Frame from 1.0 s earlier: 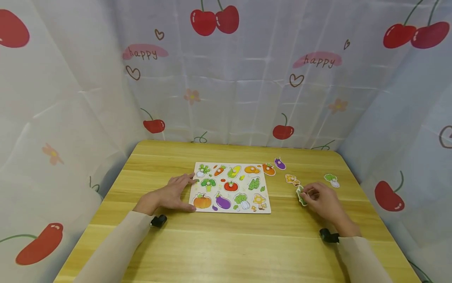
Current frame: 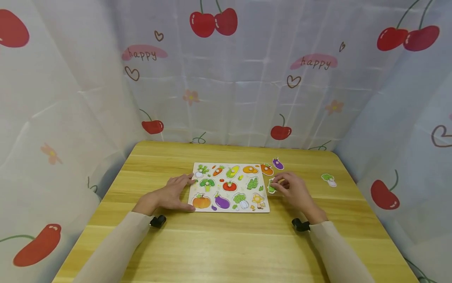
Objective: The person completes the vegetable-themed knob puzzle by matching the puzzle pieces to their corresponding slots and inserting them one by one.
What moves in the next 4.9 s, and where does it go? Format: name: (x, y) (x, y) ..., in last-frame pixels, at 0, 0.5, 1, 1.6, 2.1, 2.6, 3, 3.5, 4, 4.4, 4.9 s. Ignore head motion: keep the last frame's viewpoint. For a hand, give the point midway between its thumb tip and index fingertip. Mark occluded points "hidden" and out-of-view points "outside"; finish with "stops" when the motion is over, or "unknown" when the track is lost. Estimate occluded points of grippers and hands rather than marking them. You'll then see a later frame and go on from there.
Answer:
green pea pod puzzle piece: (273, 186) (259, 184) (253, 184) stops
right hand: (275, 184) (263, 182) (257, 182) (254, 183) (253, 184) (253, 183) (253, 184) (253, 184) (254, 181) (260, 174) (266, 170)

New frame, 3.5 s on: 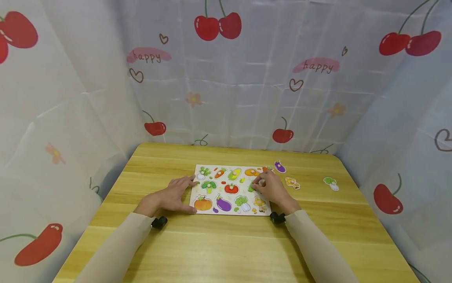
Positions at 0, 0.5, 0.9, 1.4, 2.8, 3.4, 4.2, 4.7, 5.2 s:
orange pumpkin puzzle piece: (266, 170) (266, 170) (266, 170) (268, 172) (271, 173) (267, 174) (251, 178) (236, 185) (223, 191)
right hand: (255, 186) (256, 184) (262, 176) (268, 172) (274, 173) (270, 174) (254, 180) (239, 186) (226, 193)

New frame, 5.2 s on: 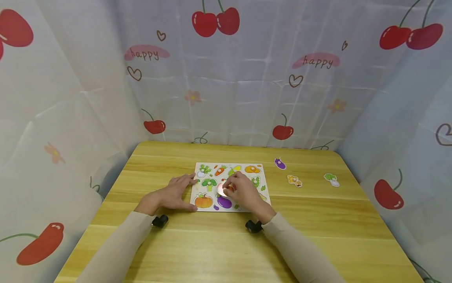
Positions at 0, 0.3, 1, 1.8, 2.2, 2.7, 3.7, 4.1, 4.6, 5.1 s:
orange pumpkin puzzle piece: (223, 189) (216, 193) (203, 201) stops
right hand: (226, 191) (219, 194) (205, 201) (203, 202) (203, 202) (205, 202) (249, 171) (267, 164) (278, 161) (278, 163)

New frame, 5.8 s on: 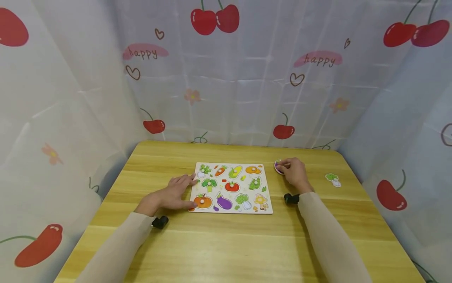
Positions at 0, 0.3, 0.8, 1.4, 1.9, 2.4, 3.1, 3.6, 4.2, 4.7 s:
purple eggplant puzzle piece: (279, 168) (277, 168) (272, 169) (258, 176) (247, 185) (235, 194) (225, 202) stops
right hand: (279, 166) (277, 167) (272, 168) (259, 177) (247, 187) (234, 196) (224, 202) stops

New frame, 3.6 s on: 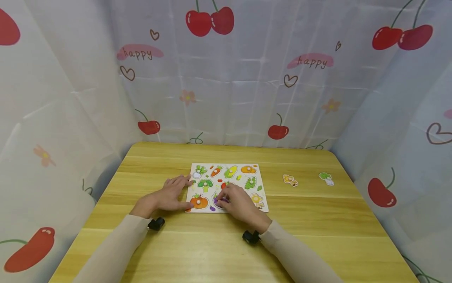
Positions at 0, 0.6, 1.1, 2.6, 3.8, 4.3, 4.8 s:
green and white cabbage puzzle piece: (326, 178) (326, 178) (326, 178) (326, 178) hidden (320, 181) (312, 187)
right hand: (219, 203) (218, 203) (218, 202) (245, 190) (312, 178) (317, 180) (311, 184)

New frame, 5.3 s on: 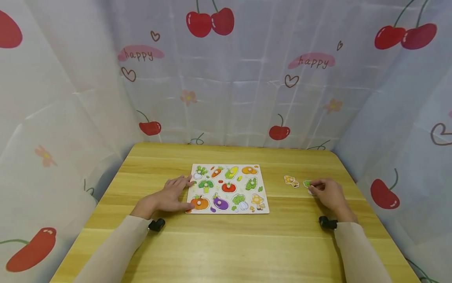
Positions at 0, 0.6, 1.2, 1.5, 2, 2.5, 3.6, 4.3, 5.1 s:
green and white cabbage puzzle piece: (310, 187) (310, 188) (308, 187) (306, 186) (299, 186) (290, 187) (265, 193) (249, 197) (239, 201)
right hand: (312, 187) (314, 188) (312, 187) (310, 186) (302, 187) (294, 188) (268, 193) (253, 198) (243, 203)

